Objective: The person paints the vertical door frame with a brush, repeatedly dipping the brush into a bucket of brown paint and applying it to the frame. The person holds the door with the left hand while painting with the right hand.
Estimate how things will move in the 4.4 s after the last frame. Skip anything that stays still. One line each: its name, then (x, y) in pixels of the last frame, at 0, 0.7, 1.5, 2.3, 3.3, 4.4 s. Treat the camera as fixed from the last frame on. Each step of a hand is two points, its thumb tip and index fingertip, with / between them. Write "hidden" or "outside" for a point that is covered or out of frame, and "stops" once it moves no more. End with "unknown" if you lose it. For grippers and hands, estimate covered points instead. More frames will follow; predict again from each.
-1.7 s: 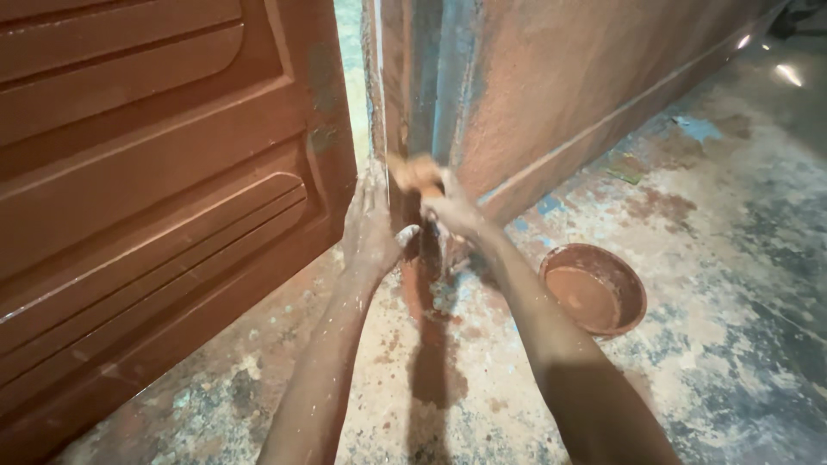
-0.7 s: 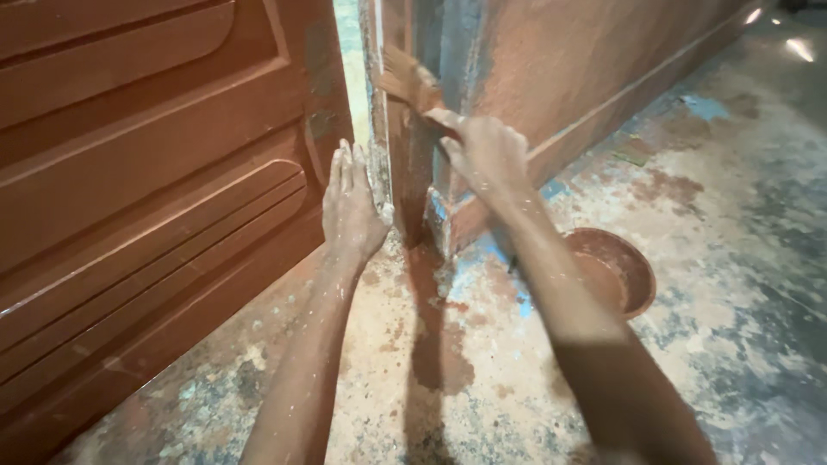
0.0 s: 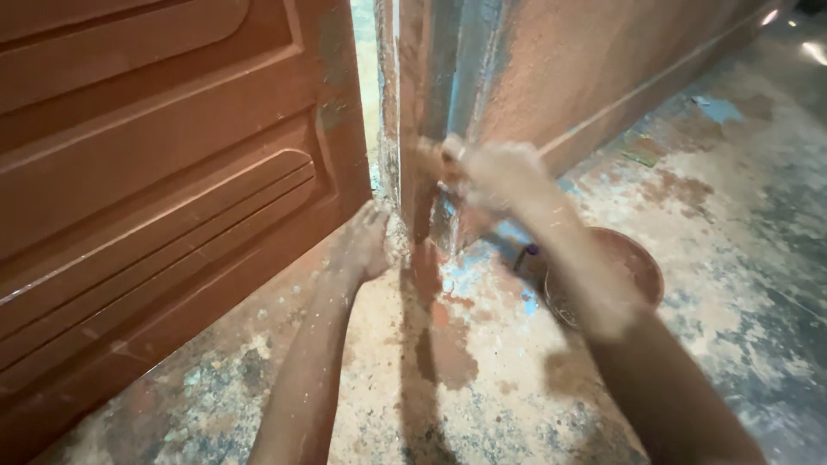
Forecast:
paintbrush with orange handle: (441, 160) (460, 44) (434, 202) (443, 200) (394, 142) (423, 197)
left hand: (392, 253)/(384, 206) (391, 231)/(375, 183) (389, 216)/(375, 161) (407, 198)/(381, 137) (392, 187)/(356, 136) (386, 191)/(360, 141)
right hand: (459, 173)/(465, 172) (501, 106)/(487, 54) (448, 228)/(443, 213) (452, 237)/(456, 199) (404, 187)/(414, 150) (419, 228)/(428, 191)

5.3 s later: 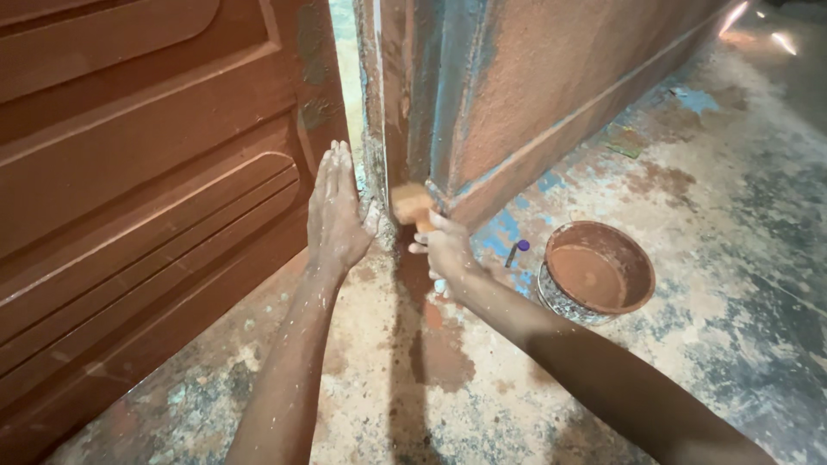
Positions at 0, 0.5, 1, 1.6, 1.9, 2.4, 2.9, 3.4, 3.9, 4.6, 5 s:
paintbrush with orange handle: (417, 209) (425, 50) (425, 192) (403, 49) (420, 73) (425, 150) (454, 18) (423, 173) (426, 76) (418, 188) (493, 99)
left hand: (375, 204)/(339, 149) (381, 202)/(355, 147) (408, 198)/(369, 145) (376, 200)/(356, 141) (384, 193)/(355, 141) (385, 195)/(360, 145) (399, 189)/(369, 140) (390, 189)/(372, 132) (399, 191)/(369, 139) (390, 202)/(364, 148) (389, 234)/(364, 179)
right hand: (430, 221)/(425, 213) (438, 101)/(447, 54) (428, 218)/(425, 193) (420, 115)/(417, 82) (442, 122)/(436, 118) (455, 190)/(465, 207) (496, 79)/(474, 28) (441, 227)/(426, 188) (453, 92)/(441, 76) (440, 218)/(428, 196) (543, 184)/(533, 126)

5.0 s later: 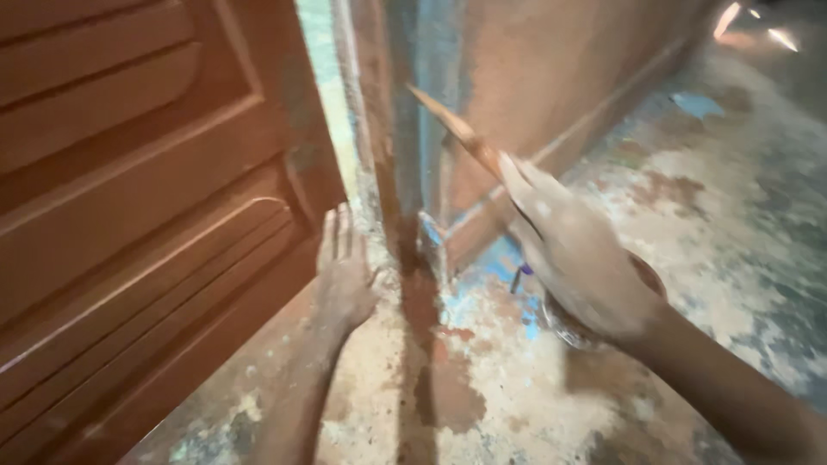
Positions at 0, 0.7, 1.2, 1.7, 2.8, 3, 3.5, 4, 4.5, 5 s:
paintbrush with orange handle: (468, 137) (606, 300) (603, 320) (656, 336) (656, 344) (657, 342) (647, 334) (430, 184) outside (415, 186)
left hand: (384, 272)/(355, 219) (514, 372)/(524, 312) (535, 391)/(541, 332) (436, 387)/(423, 348) (437, 236)/(407, 175) (417, 246)/(389, 190) (369, 244)/(365, 181) (360, 215)/(336, 158) (398, 207)/(368, 151) (381, 222)/(350, 170)
right hand: (528, 218)/(512, 161) (616, 312)/(630, 314) (611, 313)/(611, 310) (740, 348)/(729, 356) (696, 379)/(694, 409) (694, 378)/(688, 404) (687, 383)/(675, 386) (482, 211)/(487, 235) (436, 0)/outside (465, 221)/(457, 229)

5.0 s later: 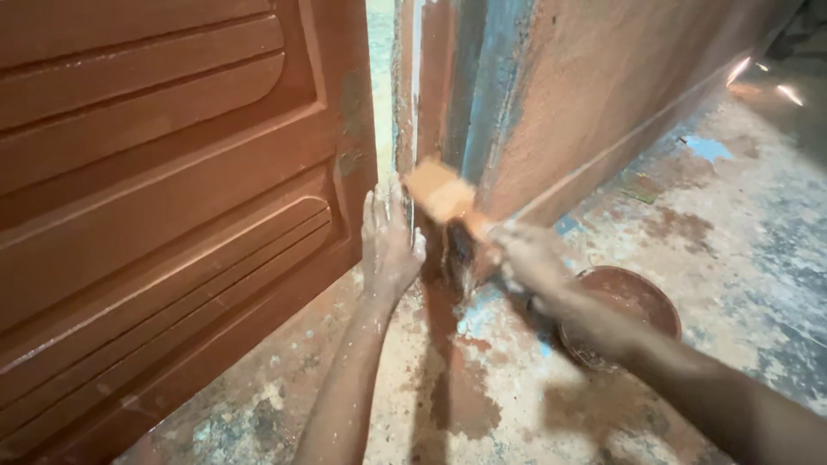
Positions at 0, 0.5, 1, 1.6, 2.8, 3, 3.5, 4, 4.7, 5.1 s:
paintbrush with orange handle: (451, 200) (445, 94) (448, 192) (482, 91) (455, 189) (442, 265) (445, 94) (464, 145) (457, 170) (474, 155)
left hand: (416, 231)/(394, 180) (418, 243)/(388, 191) (421, 242)/(392, 188) (429, 249)/(397, 191) (412, 262)/(394, 203) (409, 263)/(389, 206) (393, 263)/(364, 202) (415, 255)/(386, 204) (406, 263)/(381, 208) (407, 281)/(379, 219)
right hand: (495, 236)/(487, 243) (478, 125)/(457, 124) (468, 231)/(462, 247) (498, 116)/(485, 125) (484, 237)/(476, 235) (453, 288)/(447, 297) (459, 125)/(447, 112) (493, 196)/(486, 189) (481, 197)/(472, 190) (497, 215)/(493, 190)

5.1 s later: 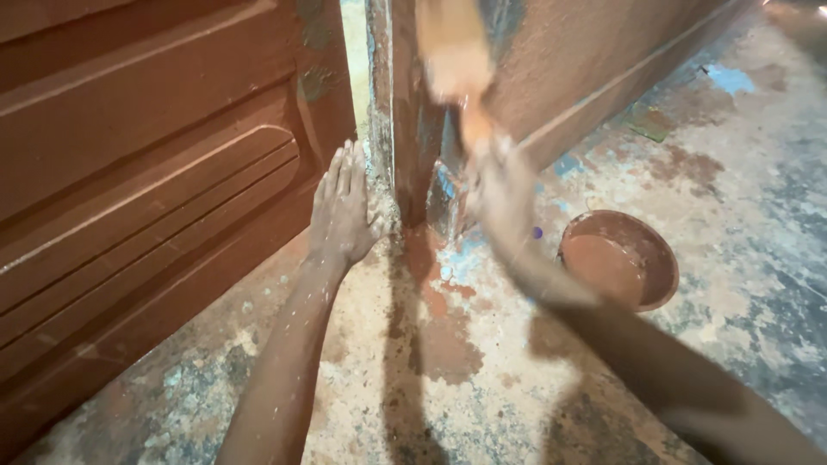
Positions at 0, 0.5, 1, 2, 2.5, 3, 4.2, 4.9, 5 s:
paintbrush with orange handle: (461, 71) (433, 179) outside (440, 111) (454, 5) (434, 143) (622, 262) (612, 288) (603, 291)
left hand: (386, 222)/(353, 152) (388, 216)/(365, 155) (437, 194)/(412, 122) (426, 188)/(406, 130) (405, 170)/(384, 109) (392, 173)/(378, 98) (495, 324)/(511, 267) (532, 327)/(549, 263) (524, 329)/(543, 263)
right hand: (485, 146)/(483, 116) (451, 202)/(445, 210) outside (471, 128)/(467, 149) (495, 65)/(479, 99) (432, 154)/(424, 171) (631, 277)/(648, 284) (612, 290)/(617, 290) (611, 291)/(627, 299)

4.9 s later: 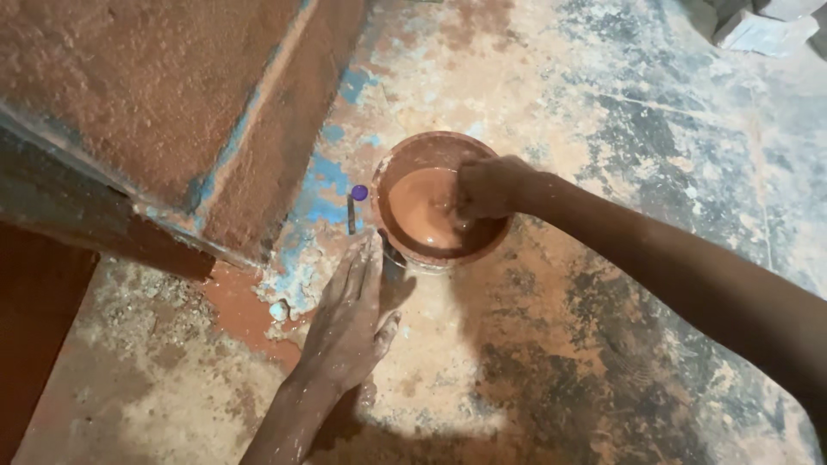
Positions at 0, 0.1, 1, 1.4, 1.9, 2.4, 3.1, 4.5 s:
paintbrush with orange handle: (456, 209) (451, 214) (439, 178) (453, 198) (449, 167) (444, 200) (453, 181) (468, 201)
left hand: (394, 316)/(372, 235) (386, 325)/(365, 240) (346, 386)/(339, 305) (337, 411)/(334, 332) (342, 381)/(332, 307) (426, 294)/(403, 208) (429, 304)/(413, 216) (428, 293)/(406, 214)
right hand: (457, 213)/(463, 207) (458, 211)/(477, 209) (465, 184)/(476, 187) (460, 202)/(475, 197) (469, 160)/(491, 167) (456, 190)/(493, 186) (462, 173)/(496, 177) (476, 215)/(499, 206)

